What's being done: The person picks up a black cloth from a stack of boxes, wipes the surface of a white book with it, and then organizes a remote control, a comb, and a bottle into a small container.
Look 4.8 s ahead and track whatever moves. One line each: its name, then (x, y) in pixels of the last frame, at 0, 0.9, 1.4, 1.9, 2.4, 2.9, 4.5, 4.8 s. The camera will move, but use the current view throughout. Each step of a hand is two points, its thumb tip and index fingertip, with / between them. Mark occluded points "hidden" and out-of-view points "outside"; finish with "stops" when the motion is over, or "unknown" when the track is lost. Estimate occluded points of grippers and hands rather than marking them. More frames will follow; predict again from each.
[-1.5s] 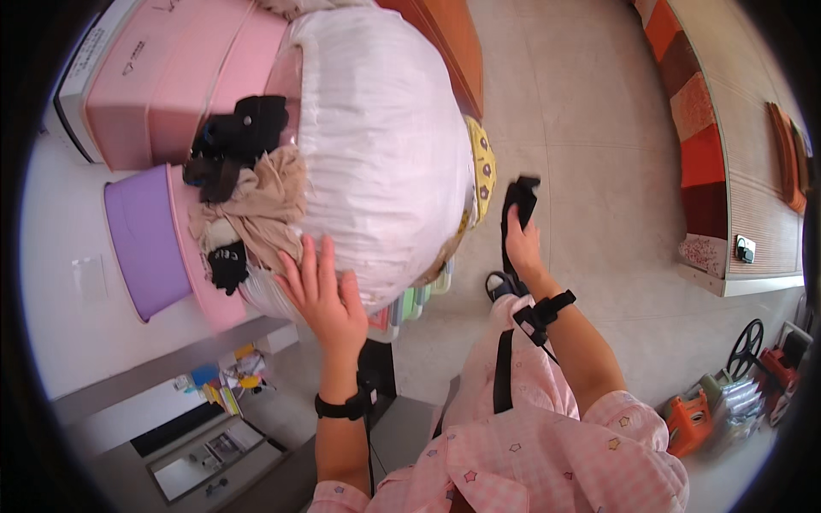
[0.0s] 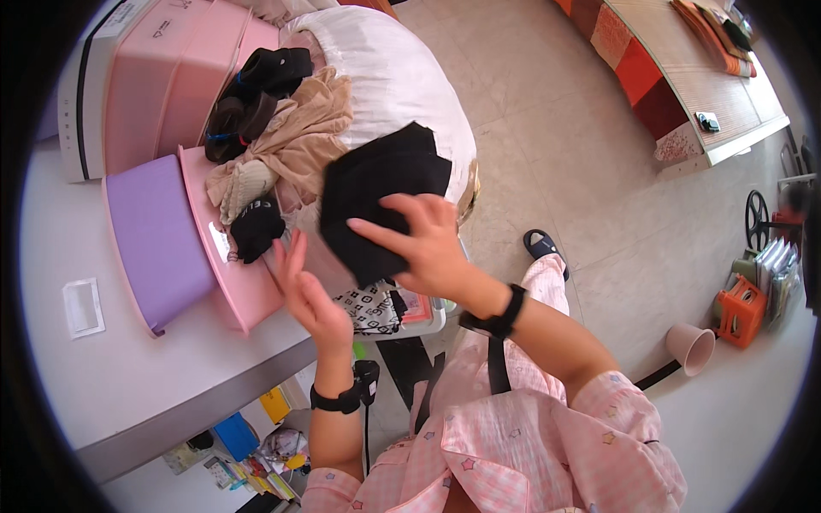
black cloth: (378, 186) (366, 244) (591, 182) (471, 123) (516, 162) (483, 143) (619, 8) (618, 12)
left hand: (302, 273)/(303, 235) (281, 307)/(275, 251) (397, 259)/(377, 229) (498, 140)/(486, 107) (473, 139)/(453, 112) (469, 134)/(449, 111) (636, 21)/(637, 18) (643, 43)/(645, 37)
right hand: (403, 266)/(358, 226) (391, 288)/(356, 274) (582, 188)/(586, 191) (451, 165)/(453, 129) (509, 173)/(506, 172) (483, 147)/(485, 158) (644, 35)/(621, 41) (648, 23)/(634, 20)

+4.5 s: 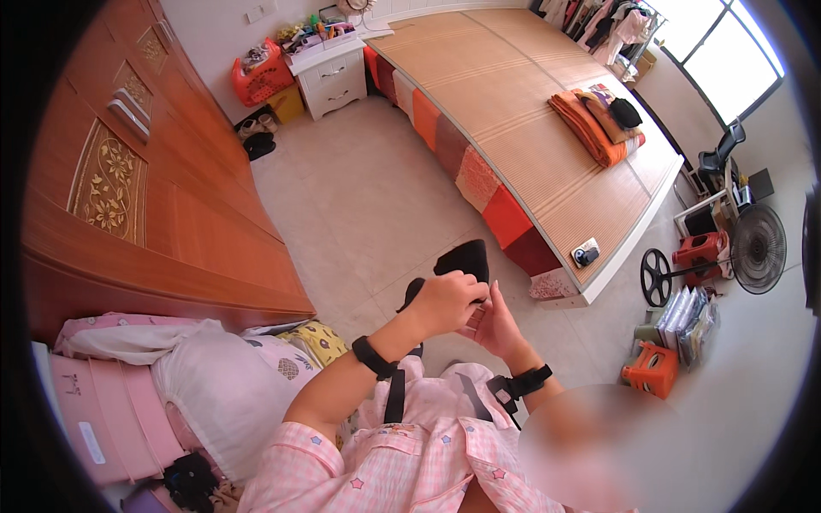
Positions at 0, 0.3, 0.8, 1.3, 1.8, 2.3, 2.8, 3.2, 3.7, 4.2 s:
black cloth: (462, 262) (460, 269) (551, 238) (539, 246) (496, 245) (569, 236) (649, 262) (674, 277) (665, 298) (699, 285)
left hand: (477, 301)/(478, 296) (485, 314)/(489, 304) (502, 243)/(493, 235) (515, 243)/(503, 243) (512, 209)/(506, 213) (583, 235)/(577, 233) (628, 242)/(624, 224) (646, 257)/(637, 278) (666, 267)/(655, 256) (690, 261)/(689, 259)
right hand: (492, 282)/(463, 297) (499, 264)/(480, 270) (574, 227)/(560, 223) (569, 232)/(570, 249) (545, 244)/(548, 231) (565, 247)/(564, 238) (672, 252)/(658, 247) (710, 284)/(697, 271) (682, 319)/(678, 320) (711, 307)/(709, 307)

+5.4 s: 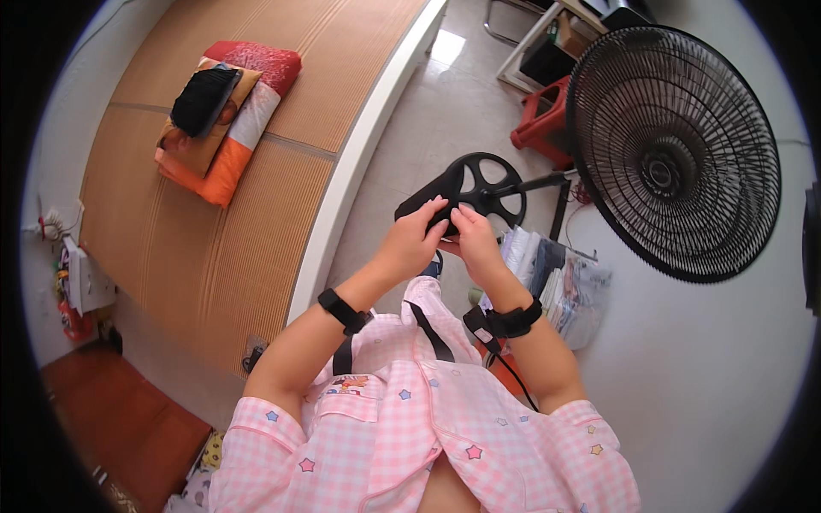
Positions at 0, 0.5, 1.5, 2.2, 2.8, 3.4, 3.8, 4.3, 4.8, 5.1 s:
black cloth: (436, 192) (462, 177) (490, 179) (514, 183) (514, 176) (455, 179) (352, 265) (266, 435) (240, 468) (214, 452)
black pedestal fan: (665, 167) (665, 167) (677, 206) (675, 210) (673, 213) (658, 147) stops
left hand: (440, 219)/(439, 195) (472, 203)/(470, 182) (508, 186)/(504, 184) (529, 182)/(525, 181) (524, 177)/(521, 177) (441, 183)/(442, 182) (335, 283)/(329, 275) (263, 443)/(257, 441) (231, 480)/(230, 479) (203, 458)/(202, 457)
right hand: (453, 210)/(438, 205) (481, 187)/(466, 193) (548, 182)/(560, 178) (554, 184)/(560, 189) (554, 184)/(560, 190) (483, 172)/(467, 160) (365, 230)/(367, 231) (262, 430)/(250, 414) (232, 455)/(231, 446) (213, 441)/(216, 431)

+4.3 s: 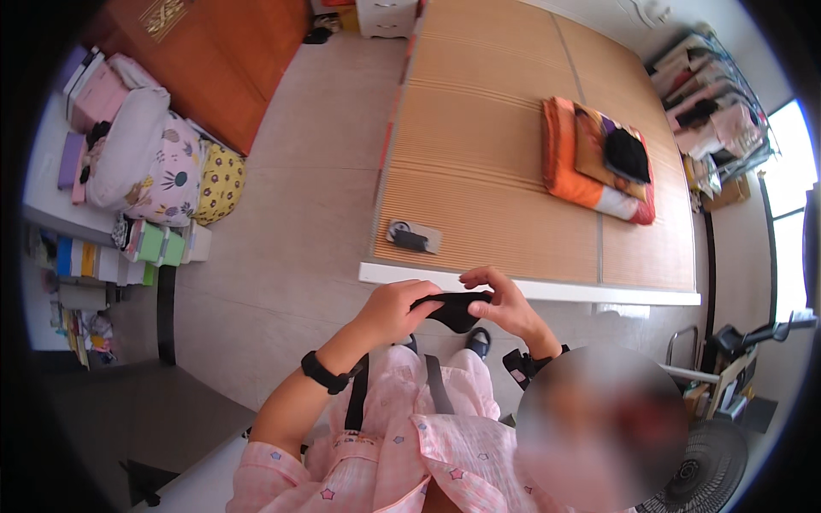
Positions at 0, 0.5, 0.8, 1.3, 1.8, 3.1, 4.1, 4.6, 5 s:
black cloth: (454, 309) (307, 235) (300, 185) (340, 172) (379, 170) (394, 23) (439, 16) stops
smartphone with black grip: (413, 237) (413, 237) (413, 237) (413, 237) (416, 244) (435, 64) (459, 22) (464, 34) (470, 43)
left hand: (440, 306)/(438, 296) (284, 218)/(281, 216) (287, 165)/(286, 163) (335, 153)/(335, 152) (373, 161)/(372, 159) (391, 25)/(388, 27) (435, 12)/(432, 13) stops
right hand: (469, 307)/(466, 283) (324, 222)/(336, 222) (316, 186)/(328, 190) (360, 203)/(372, 214) (406, 236)/(417, 276) (425, 80)/(449, 73) (447, 40)/(459, 31) (444, 43)/(464, 48) (452, 56)/(470, 59)

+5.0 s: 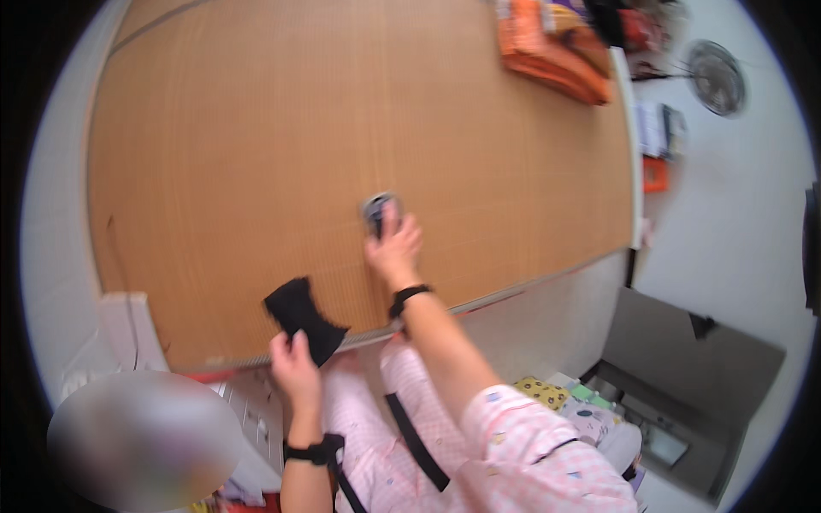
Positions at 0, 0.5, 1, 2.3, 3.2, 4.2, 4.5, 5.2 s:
black cloth: (304, 318) (331, 312) (348, 299) (371, 264) (254, 294) (190, 329) (192, 328) (198, 323)
smartphone with black grip: (381, 215) (390, 215) (408, 243) (415, 212) (425, 182) stops
left hand: (297, 334)/(291, 333) (331, 327)/(329, 328) (351, 313)/(345, 315) (372, 275)/(366, 277) (280, 331)/(271, 324) (176, 344)/(196, 376) (173, 351)/(187, 357) (166, 361)/(170, 355)
right hand: (372, 241)/(391, 202) (375, 224)/(409, 180) (413, 235)/(407, 218) (405, 226)/(424, 187) (265, 312)/(264, 299) (183, 326)/(195, 324) (187, 327)/(197, 321) (196, 322)/(204, 314)

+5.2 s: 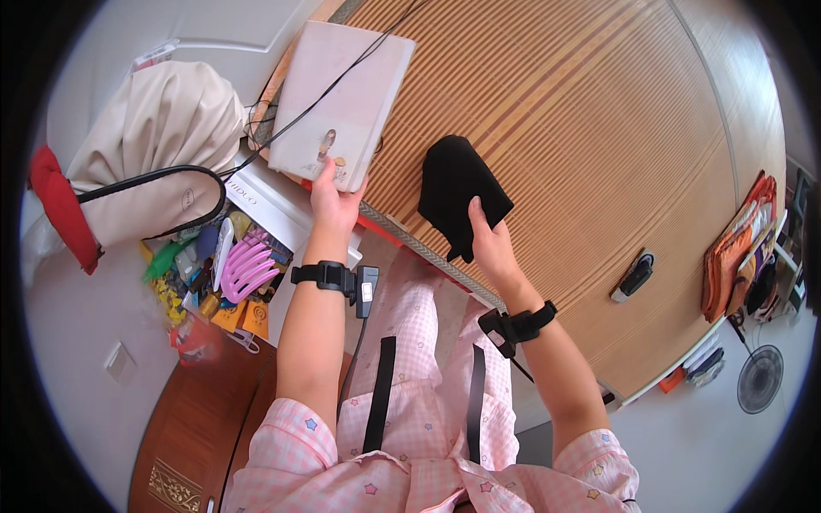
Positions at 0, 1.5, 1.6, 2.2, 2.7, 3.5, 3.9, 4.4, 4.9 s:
black cloth: (459, 192) (610, 233) (607, 234) (610, 218) (611, 190) (515, 239) (524, 264) (572, 297) (587, 313)
white book: (341, 105) (560, 229) (561, 229) (568, 229) (578, 244) (596, 248) (585, 241) (587, 238) (589, 234)
left hand: (329, 157)/(334, 154) (502, 245)/(500, 223) (502, 245)/(498, 223) (504, 250)/(502, 225) (508, 252)/(504, 227) (588, 231)/(606, 214) (579, 226)/(605, 205) unknown
right hand: (473, 198)/(465, 189) (563, 251)/(596, 224) (556, 256)/(589, 227) (559, 229)/(591, 204) (563, 207)/(589, 183) (500, 269)/(501, 245) (507, 291)/(502, 274) (556, 334)/(560, 311) (568, 330)/(580, 314)

